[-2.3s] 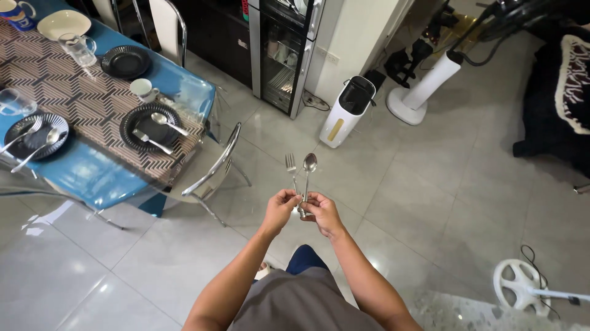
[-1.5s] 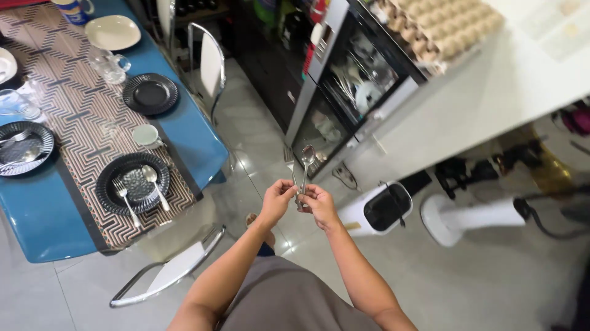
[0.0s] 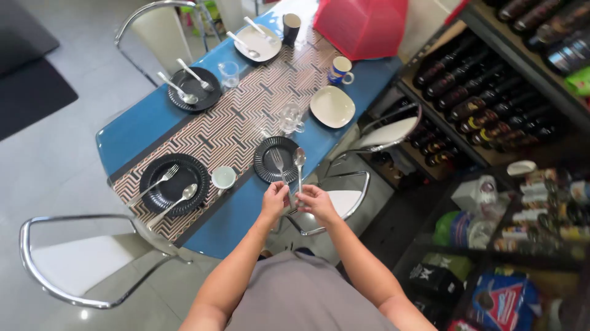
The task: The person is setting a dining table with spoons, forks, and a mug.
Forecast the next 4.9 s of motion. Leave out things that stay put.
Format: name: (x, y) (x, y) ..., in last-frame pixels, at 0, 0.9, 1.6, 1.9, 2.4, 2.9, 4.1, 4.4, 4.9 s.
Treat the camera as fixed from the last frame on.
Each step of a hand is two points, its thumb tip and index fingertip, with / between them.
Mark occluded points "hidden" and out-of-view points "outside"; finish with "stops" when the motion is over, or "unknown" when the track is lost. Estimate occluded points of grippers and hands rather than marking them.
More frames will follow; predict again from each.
silver spoon: (300, 174) (294, 158) (294, 157) (297, 157) (297, 157) (297, 157) hidden hidden hidden
left hand: (286, 186)/(287, 185) (286, 179)/(285, 184) (287, 177)/(281, 183) (289, 180)/(280, 185) (244, 213)/(245, 216) outside outside outside outside
right hand: (299, 194)/(298, 189) (306, 166)/(307, 167) (307, 162)/(306, 164) (307, 153)/(310, 154) (249, 202)/(252, 202) outside outside outside outside

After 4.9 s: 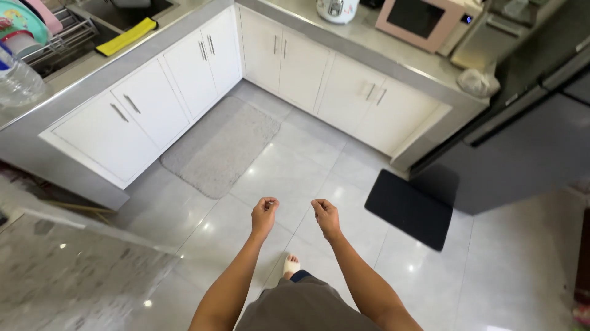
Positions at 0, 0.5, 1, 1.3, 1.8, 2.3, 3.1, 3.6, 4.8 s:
left hand: (277, 201)/(276, 202) (266, 112)/(266, 114) (255, 35)/(255, 38) (253, 9)/(253, 12) outside outside outside outside outside
right hand: (312, 199)/(310, 202) (290, 103)/(290, 107) (273, 38)/(272, 42) (271, 14)/(270, 19) outside outside outside outside outside

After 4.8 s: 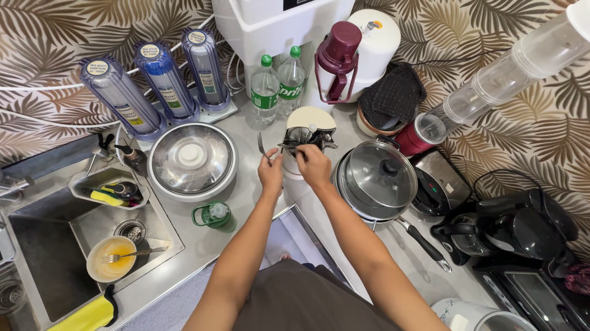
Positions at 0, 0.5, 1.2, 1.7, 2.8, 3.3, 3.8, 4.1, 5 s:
silver fork: (265, 154) (301, 174) (368, 236) outside outside outside hidden hidden hidden
silver spoon: hidden (319, 171) (380, 249) outside outside outside hidden hidden hidden
left hand: (281, 155)/(278, 150) (317, 178)/(321, 179) (383, 250)/(382, 251) outside outside outside unknown
right hand: (298, 151)/(298, 148) (328, 160)/(330, 161) (365, 266)/(361, 261) outside outside outside unknown

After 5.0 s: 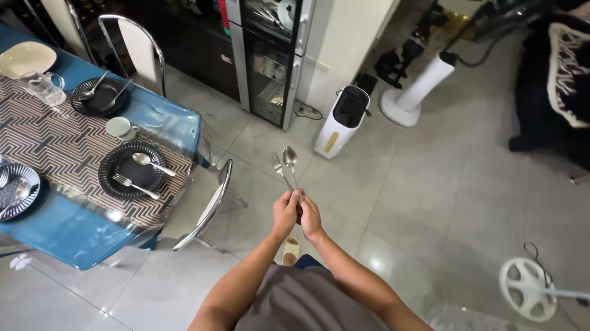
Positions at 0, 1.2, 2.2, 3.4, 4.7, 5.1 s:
silver fork: (284, 177) outside outside (55, 55) (50, 57) (50, 57)
silver spoon: (293, 173) outside outside (24, 36) stops
left hand: (296, 191)/(302, 197) outside outside (56, 34)/(60, 42) (54, 19)/(55, 28) (128, 41)/(129, 48)
right hand: (303, 198)/(293, 195) outside/(192, 4) outside (30, 18)/(35, 22) (17, 12)/(22, 15) (93, 30)/(101, 32)

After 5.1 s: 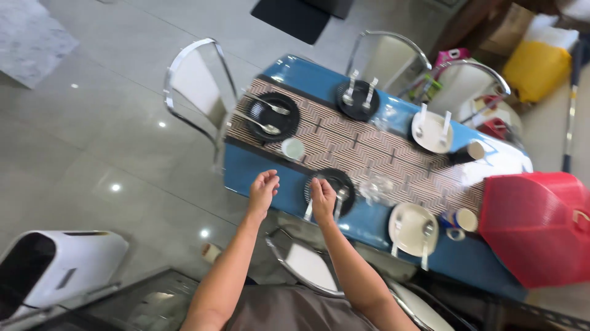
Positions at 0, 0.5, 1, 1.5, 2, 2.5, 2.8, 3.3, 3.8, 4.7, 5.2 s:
left hand: (277, 177)/(276, 173) (140, 126)/(143, 122) (59, 71)/(63, 70) outside outside outside outside outside outside outside outside
right hand: (315, 180)/(311, 188) (181, 127)/(181, 139) (96, 38)/(103, 52) outside outside outside outside outside outside outside outside

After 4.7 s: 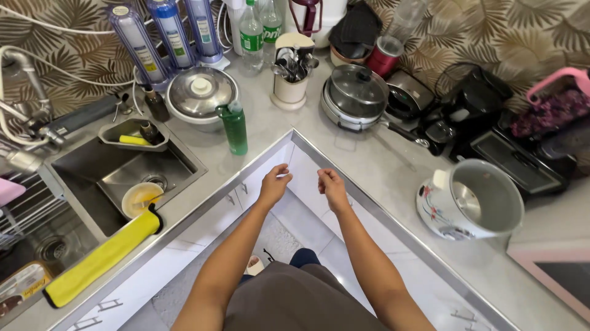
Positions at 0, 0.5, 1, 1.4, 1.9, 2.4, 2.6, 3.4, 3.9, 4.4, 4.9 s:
utensil holder's tinted sliding cover: (295, 49) (295, 49) (313, 56) (311, 58) (308, 59) (306, 60) (306, 61) (302, 60) (307, 60) stops
left hand: (291, 175)/(286, 165) (296, 91)/(277, 83) (310, 68)/(283, 52) (313, 68)/(286, 55) (298, 61)/(291, 55) (294, 63)/(288, 59) (293, 65)/(289, 61) (297, 21)/(295, 26) (292, 39)/(277, 32) (288, 166)/(286, 171) outside
right hand: (320, 171)/(319, 173) (327, 77)/(327, 71) (317, 62)/(319, 55) (315, 68)/(319, 64) (306, 74)/(304, 72) (302, 78)/(300, 70) (300, 79)/(298, 70) (281, 82)/(280, 67) (283, 99)/(278, 93) (285, 191)/(278, 192) (286, 304)/(288, 302)

